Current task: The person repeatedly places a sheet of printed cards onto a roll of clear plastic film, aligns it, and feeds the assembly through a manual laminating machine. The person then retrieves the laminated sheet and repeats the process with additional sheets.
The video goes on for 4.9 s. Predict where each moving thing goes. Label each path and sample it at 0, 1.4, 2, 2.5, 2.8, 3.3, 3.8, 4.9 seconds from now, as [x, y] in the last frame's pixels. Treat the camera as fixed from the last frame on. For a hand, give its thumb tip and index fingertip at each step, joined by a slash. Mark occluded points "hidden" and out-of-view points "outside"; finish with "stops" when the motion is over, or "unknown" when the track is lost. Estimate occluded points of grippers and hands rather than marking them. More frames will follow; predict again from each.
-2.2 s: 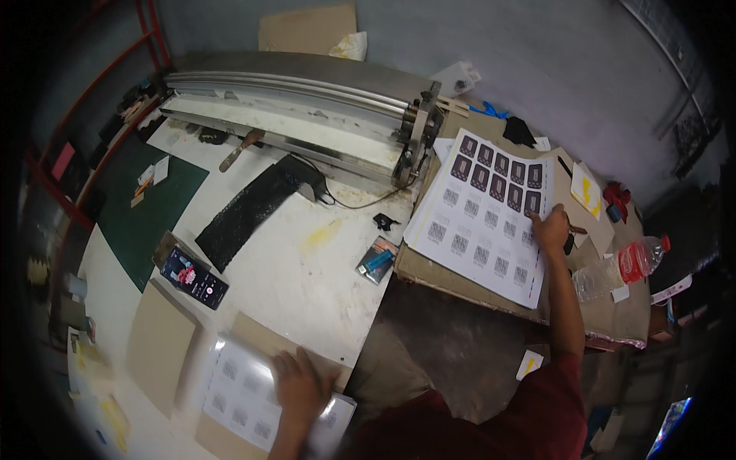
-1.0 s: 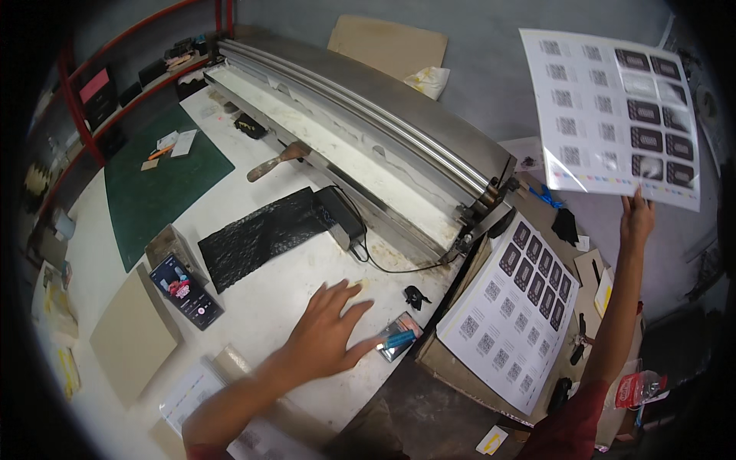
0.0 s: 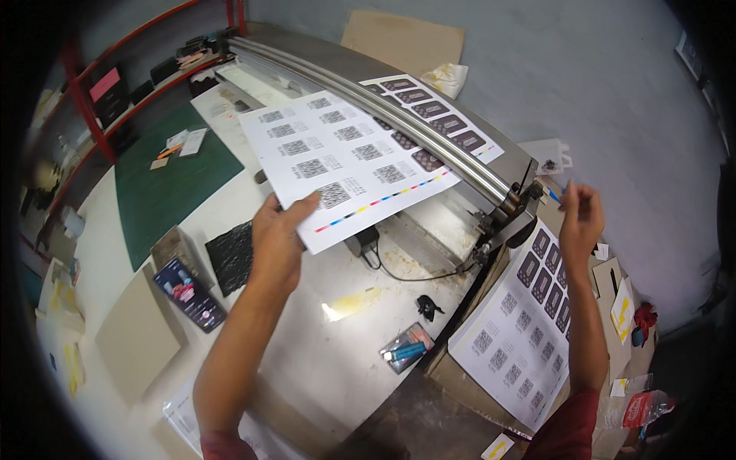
printed QR card sheet: [366, 149] [241, 443] stops
brown cardboard sheet: [138, 338] [138, 338] [139, 336] [111, 303] [201, 372] [323, 393] [274, 399] [248, 425]
left hand: [319, 193]/[313, 182] outside/[165, 445] outside/[146, 459] outside outside outside outside outside
right hand: [563, 187]/[564, 190] [221, 386]/[200, 371] [175, 366]/[157, 352] [145, 335]/[123, 325] [257, 398]/[250, 368] [311, 399]/[256, 399] [319, 417]/[306, 398] [284, 433]/[287, 415]

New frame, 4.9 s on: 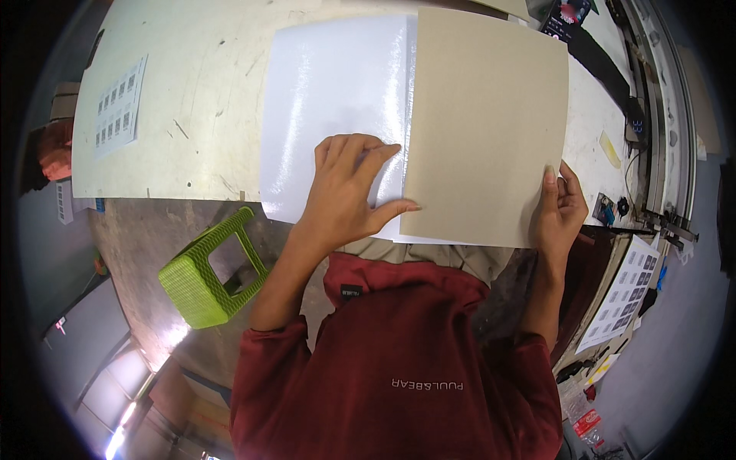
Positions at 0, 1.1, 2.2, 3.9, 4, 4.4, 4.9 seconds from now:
printed QR card sheet: [357, 103] [357, 103] [475, 134] [475, 130] [476, 129] [484, 114] [537, 71]
left hand: [412, 206]/[394, 151] [414, 203]/[408, 154] [469, 208]/[440, 120] [487, 200]/[446, 130] [485, 195]/[444, 128] [462, 196]/[427, 129] [354, 71]/[340, 40]
right hand: [549, 171]/[550, 159] [534, 171]/[547, 162] [587, 165]/[589, 146] [493, 105]/[512, 56] [493, 97]/[515, 50] [485, 240]/[508, 187] [607, 329]/[594, 349]

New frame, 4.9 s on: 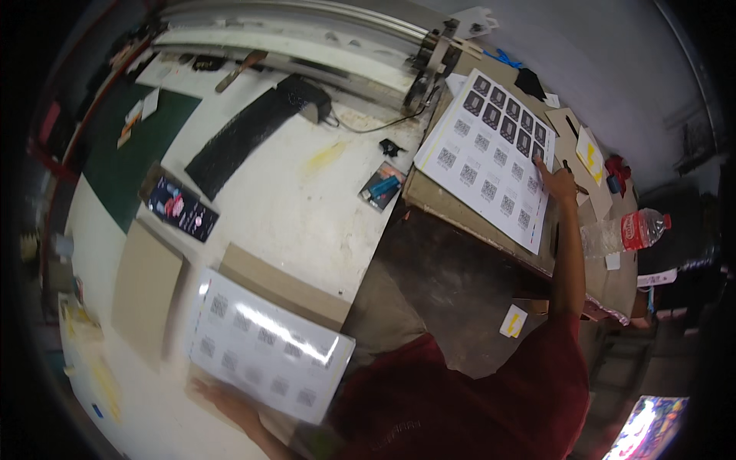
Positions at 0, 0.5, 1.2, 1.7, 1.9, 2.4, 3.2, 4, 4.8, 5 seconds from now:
printed QR card sheet: [492, 155] [484, 159] [578, 86] outside outside [331, 14] [100, 260] [241, 420] [243, 448] [243, 448]
left hand: [216, 389]/[196, 382] [206, 357]/[181, 337] [307, 241]/[282, 192] [340, 102]/[331, 87] [335, 57]/[332, 65] [302, 36]/[301, 43] [72, 323]/[73, 273] [238, 431]/[218, 421] [223, 431]/[196, 426] [233, 442]/[202, 435]
right hand: [535, 161]/[556, 173] [535, 166]/[548, 171] [624, 145]/[624, 141] [572, 20]/[576, 18] outside outside/[436, 10] [380, 86]/[353, 67] [217, 313]/[201, 304] [181, 307]/[159, 298] [181, 306]/[155, 293]

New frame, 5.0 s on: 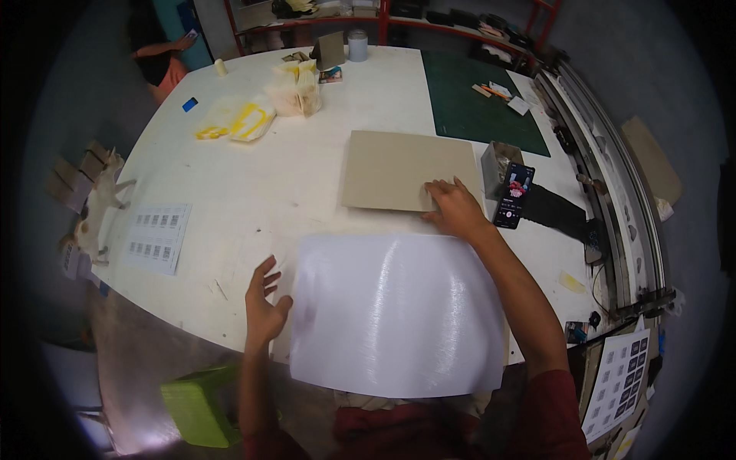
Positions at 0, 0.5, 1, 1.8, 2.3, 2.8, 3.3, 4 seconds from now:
printed QR card sheet: [398, 314] [398, 314] [398, 314] [398, 314] [398, 314] [398, 314] [398, 314] [360, 312]
brown cardboard sheet: [412, 171] [425, 136] [464, 285] [447, 314] stops
left hand: [284, 301]/[272, 260] [333, 310]/[329, 274] [386, 301]/[381, 279] [403, 293]/[399, 269] [403, 292]/[399, 269] [407, 315]/[398, 269] [402, 328]/[398, 269] [345, 349]/[308, 342]
right hand: [427, 218]/[428, 186] [468, 171]/[461, 155] [516, 292]/[520, 273] [497, 319]/[500, 300] [495, 321]/[499, 303] [496, 321]/[499, 303] [505, 322]/[511, 306] [455, 354]/[457, 330]

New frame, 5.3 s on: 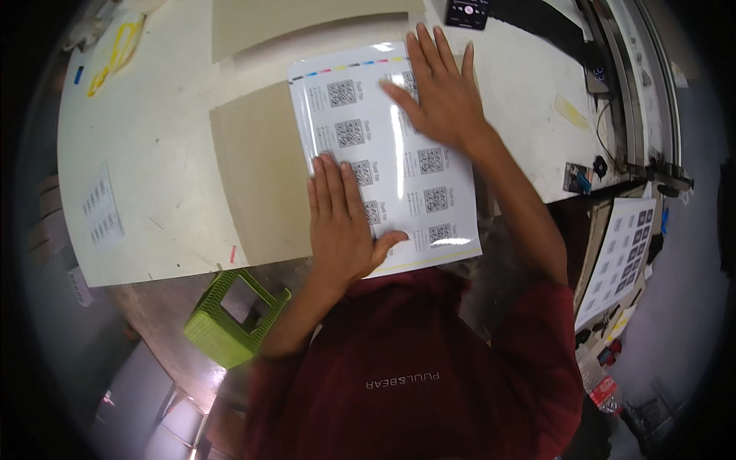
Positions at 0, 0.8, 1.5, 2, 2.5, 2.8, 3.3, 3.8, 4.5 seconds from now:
printed QR card sheet: [385, 161] [421, 164] [474, 181] [474, 181] [474, 181] [474, 181] [474, 181] [474, 181] hidden
printed QR card sheet: [619, 258] [619, 258] [597, 247] [704, 286] [672, 74] [661, 70] hidden [295, 156] [317, 176]
left hand: [408, 236]/[344, 168] [369, 219]/[316, 161] [249, 84]/[230, 58] [589, 127]/[613, 128] [652, 82]/[634, 59] [631, 47]/[612, 29] unknown
right hand: [386, 103]/[407, 49] [587, 253]/[613, 250] [617, 293]/[618, 308] [689, 296]/[690, 293] [692, 131]/[684, 134] [707, 177]/[699, 182] [679, 117]/[688, 104] [610, 3]/outside [367, 70]/[350, 48]

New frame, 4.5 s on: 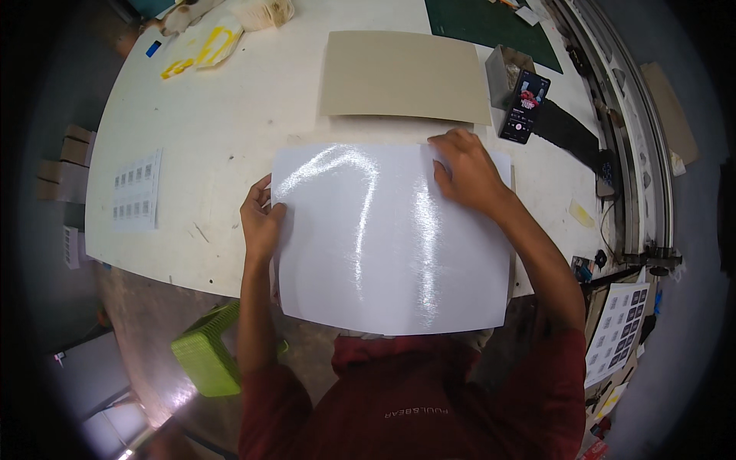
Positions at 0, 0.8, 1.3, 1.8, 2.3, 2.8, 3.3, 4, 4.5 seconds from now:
printed QR card sheet: [391, 239] [364, 280] [364, 280] [364, 280] [364, 280] [364, 280] [444, 256] [436, 236] [434, 231]
brown cardboard sheet: [405, 76] [520, 87] [459, 241] [454, 241] [454, 237] [447, 239] [495, 203] hidden hidden
left hand: [283, 207]/[273, 178] [342, 221]/[329, 190] [399, 220]/[402, 189] [403, 221]/[401, 189] [406, 258]/[401, 190] [365, 334]/[374, 271] [436, 292]/[400, 218] [446, 280]/[419, 216] [452, 293]/[428, 228]
right hand: [443, 164]/[435, 142] [586, 108]/[586, 90] [511, 258]/[518, 234] [506, 258]/[514, 235] [506, 258]/[516, 237] [459, 293]/[466, 272] [501, 283]/[497, 264] [452, 303]/[467, 259] [438, 309]/[439, 273]

